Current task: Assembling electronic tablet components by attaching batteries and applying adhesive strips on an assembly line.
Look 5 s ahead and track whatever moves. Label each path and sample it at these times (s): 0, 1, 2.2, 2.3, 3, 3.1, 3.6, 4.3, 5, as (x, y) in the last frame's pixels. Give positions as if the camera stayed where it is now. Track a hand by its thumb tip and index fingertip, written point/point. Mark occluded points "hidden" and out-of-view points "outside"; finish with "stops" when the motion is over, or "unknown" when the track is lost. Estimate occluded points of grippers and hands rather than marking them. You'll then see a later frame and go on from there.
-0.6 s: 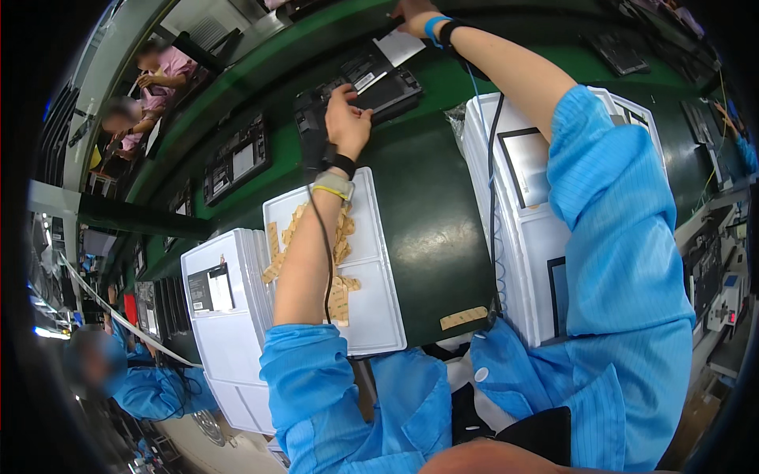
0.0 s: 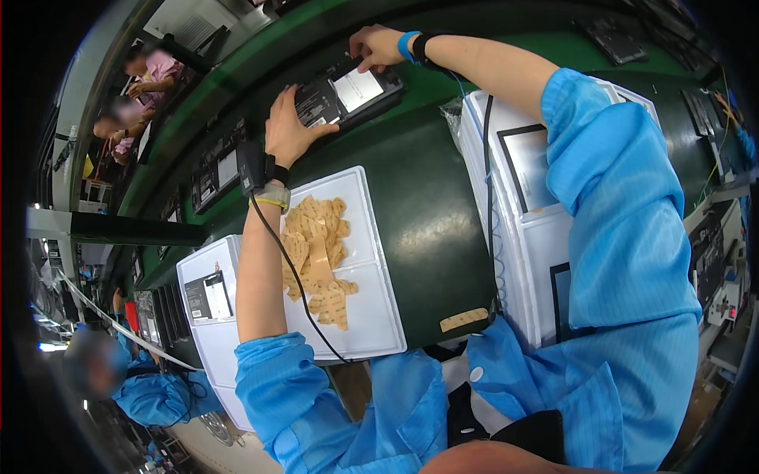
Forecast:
flat black battery with white label: (342, 96) (340, 101) (252, 145) stops
flat black battery with white label and silver back: (208, 296) (208, 296) (216, 287) (217, 287) (219, 240) (237, 225) (262, 220) (259, 194) (261, 202)
left hand: (333, 125)/(294, 86) (330, 138)/(300, 93) (224, 304)/(203, 267) (224, 304)/(204, 267) (224, 216)/(187, 205) (247, 194)/(214, 192) (263, 195)/(246, 200) (248, 179)/(250, 167) (254, 184)/(263, 164)
right hand: (358, 71)/(355, 56) (381, 104)/(350, 65) (333, 119)/(346, 87) (332, 116)/(344, 86) (236, 175)/(236, 174) (242, 156)/(239, 149) (262, 152)/(256, 148) (262, 161)/(266, 164) (263, 179)/(265, 179)

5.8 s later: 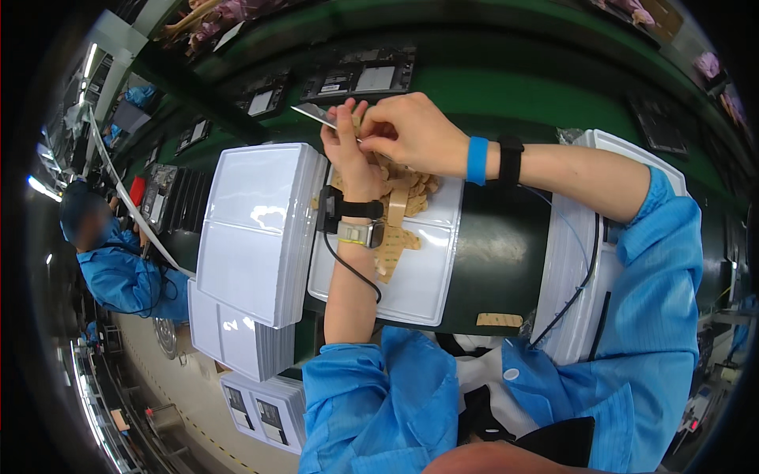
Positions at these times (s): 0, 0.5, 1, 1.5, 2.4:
flat black battery with white label and silver back: (338, 126) (328, 135) (324, 139) (302, 143) (336, 97)
tan adhesive backing strip: hidden (365, 117) (377, 145) (411, 151) hidden
left hand: (338, 109)/(337, 105) (304, 119)/(316, 113) (300, 124)/(314, 113) (265, 147)/(294, 106) (247, 107)/(330, 41)
right hand: (368, 144)/(372, 135) (383, 107)/(381, 103) (386, 135)/(385, 130) (418, 137)/(416, 135) (632, 80)/(636, 74)

